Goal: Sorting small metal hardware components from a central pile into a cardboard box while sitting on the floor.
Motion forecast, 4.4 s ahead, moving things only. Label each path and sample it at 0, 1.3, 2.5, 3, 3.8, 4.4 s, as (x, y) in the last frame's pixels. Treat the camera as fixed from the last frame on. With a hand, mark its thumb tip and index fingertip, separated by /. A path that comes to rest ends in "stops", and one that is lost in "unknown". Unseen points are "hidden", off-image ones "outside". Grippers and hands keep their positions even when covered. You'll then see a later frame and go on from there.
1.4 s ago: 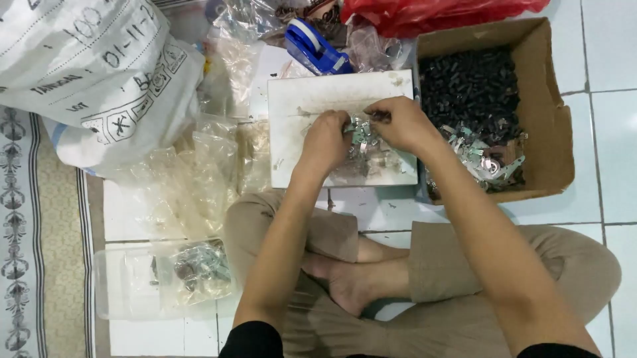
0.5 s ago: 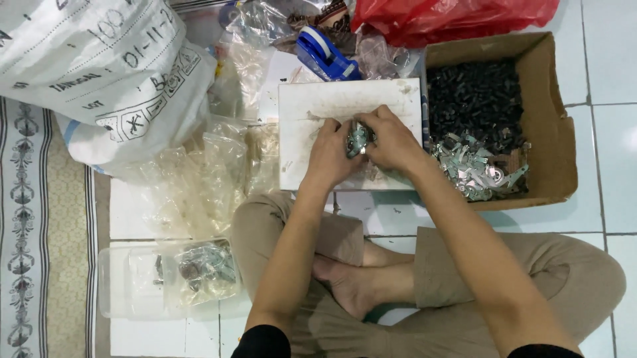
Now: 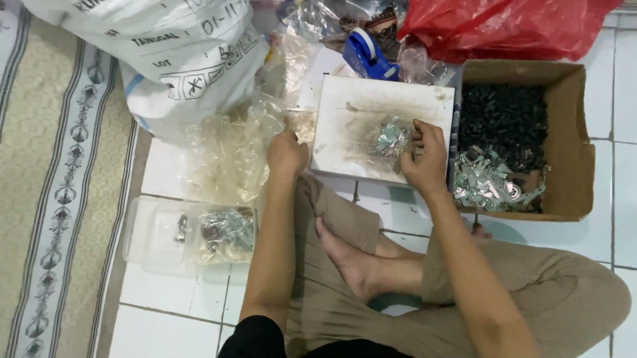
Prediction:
small clear plastic bag: hidden (366, 150) (372, 161) (375, 158) (380, 151) (362, 135)
left hand: (305, 143)/(296, 140) (357, 153)/(358, 153) (370, 171)/(370, 170) (369, 177)/(374, 150) (394, 166)/(389, 138) (371, 144)/(368, 119)
right hand: (408, 153)/(413, 122) (383, 167)/(396, 139) (382, 168)/(392, 150) (380, 173)/(388, 152) (395, 150)/(409, 120) (383, 142)/(400, 121)

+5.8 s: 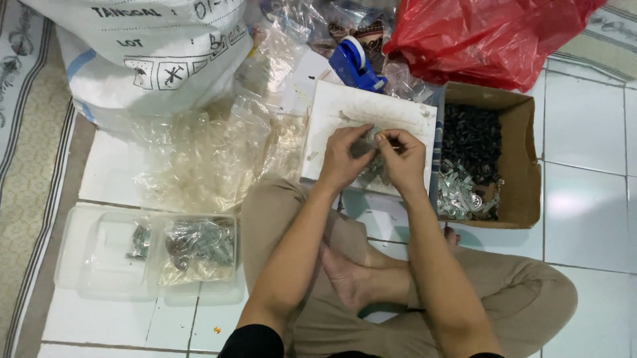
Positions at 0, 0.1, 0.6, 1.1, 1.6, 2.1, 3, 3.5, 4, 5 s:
right hand: (379, 135)/(380, 134) (384, 133)/(384, 132) (372, 167)/(393, 139) (371, 157)/(373, 140) (380, 147)/(378, 137) (393, 143)/(397, 126) (381, 144)/(375, 134) (377, 132)/(373, 125) (373, 173)/(398, 140) (390, 142)/(392, 133)

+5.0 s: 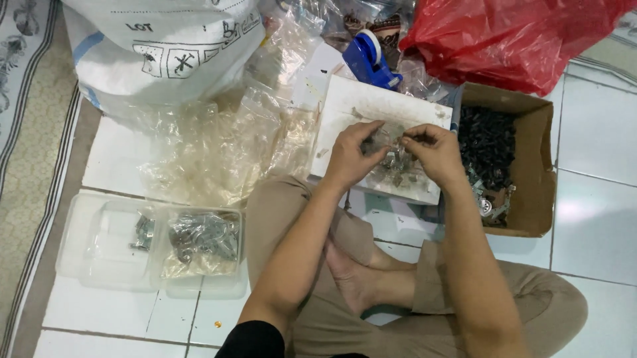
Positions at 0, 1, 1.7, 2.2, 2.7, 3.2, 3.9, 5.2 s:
bunch of small silver metal clips: (396, 159) (383, 138) (394, 158) (394, 158) (384, 153) (387, 151) (399, 161) (399, 161)
small clear plastic bag: (376, 140) (365, 131) (371, 138) (370, 140) (369, 138) (370, 139) (377, 144) (378, 142)
left hand: (389, 149)/(385, 122) (380, 136)/(370, 111) (385, 144)/(379, 119) (385, 146)/(379, 119) (384, 143)/(379, 118) (388, 145)/(380, 118) (390, 153)/(387, 126) (394, 152)/(387, 125)
right hand: (404, 142)/(406, 133) (375, 140)/(384, 123) (404, 132)/(401, 122) (398, 132)/(391, 118) (385, 155)/(384, 139) (386, 151)/(387, 142) (397, 145)/(397, 134) (407, 140)/(407, 131)

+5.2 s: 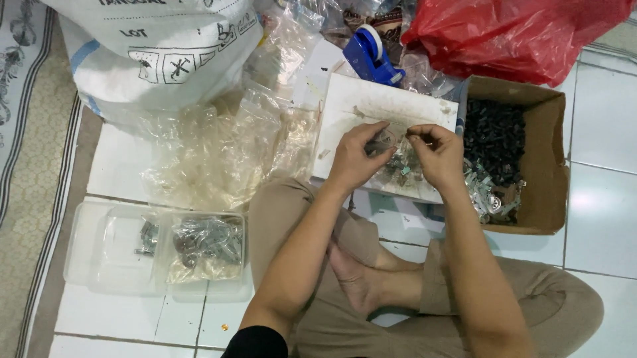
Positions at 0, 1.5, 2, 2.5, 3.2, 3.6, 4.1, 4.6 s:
bunch of small silver metal clips: (400, 160) (400, 163) (400, 165) (403, 162) (397, 160) (395, 161) (389, 153) (395, 148)
right hand: (410, 138)/(410, 130) (405, 179)/(409, 160) (400, 172)/(401, 161) (416, 151)/(417, 142) (409, 179)/(410, 152) (403, 165)/(409, 139) (383, 159)/(403, 134) (406, 150)/(420, 112)

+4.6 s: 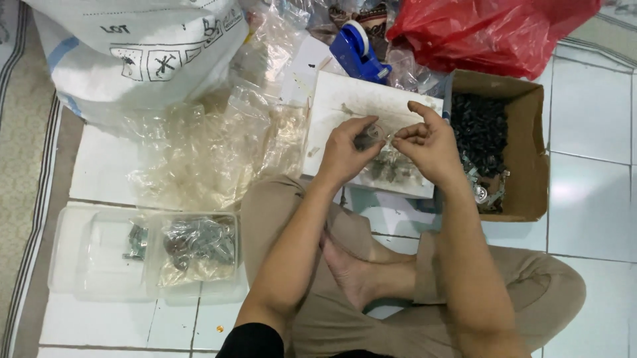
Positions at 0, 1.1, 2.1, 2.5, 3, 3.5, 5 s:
small clear plastic bag: (368, 137) (373, 143) (350, 144) (361, 144) (369, 146) (362, 155) (140, 230)
left hand: (384, 145)/(378, 118) (379, 144)/(384, 127) (340, 144)/(338, 141) (350, 138)/(352, 133) (354, 140)/(354, 141) (354, 145)/(352, 143) (107, 254)/(112, 249)
right hand: (397, 143)/(410, 105) (387, 140)/(385, 103) (356, 160)/(371, 129) (370, 147)/(388, 114) (384, 134)/(407, 111) (360, 174)/(372, 141) (138, 212)/(127, 195)

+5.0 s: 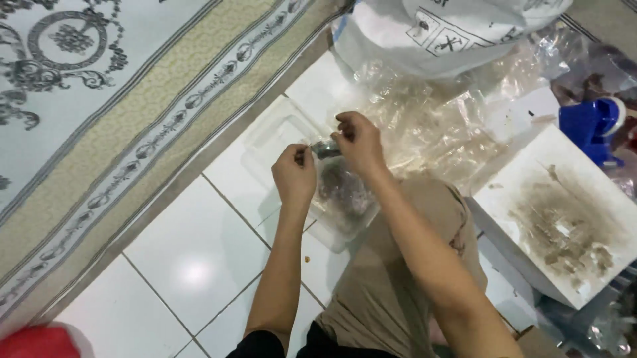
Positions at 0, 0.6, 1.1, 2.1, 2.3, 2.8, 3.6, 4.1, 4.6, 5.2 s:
small clear plastic bag: (324, 149) (308, 149) (320, 143) stops
bunch of small silver metal clips: hidden hidden hidden hidden (604, 303) (625, 300) (553, 219) stops
left hand: (306, 150)/(308, 149) (304, 155)/(278, 146) (601, 308)/(616, 295) (593, 296)/(584, 300) (619, 306)/(616, 308) outside (584, 212)/(597, 207) (631, 291)/outside (616, 300)/(617, 302) (609, 308)/(599, 307)
right hand: (332, 136)/(337, 119) (451, 177)/(451, 165) (620, 347)/(632, 342) (614, 327)/(598, 308) outside/(631, 316) outside (599, 227)/(594, 216) outside (595, 310)/(596, 304) (617, 323)/(607, 306)

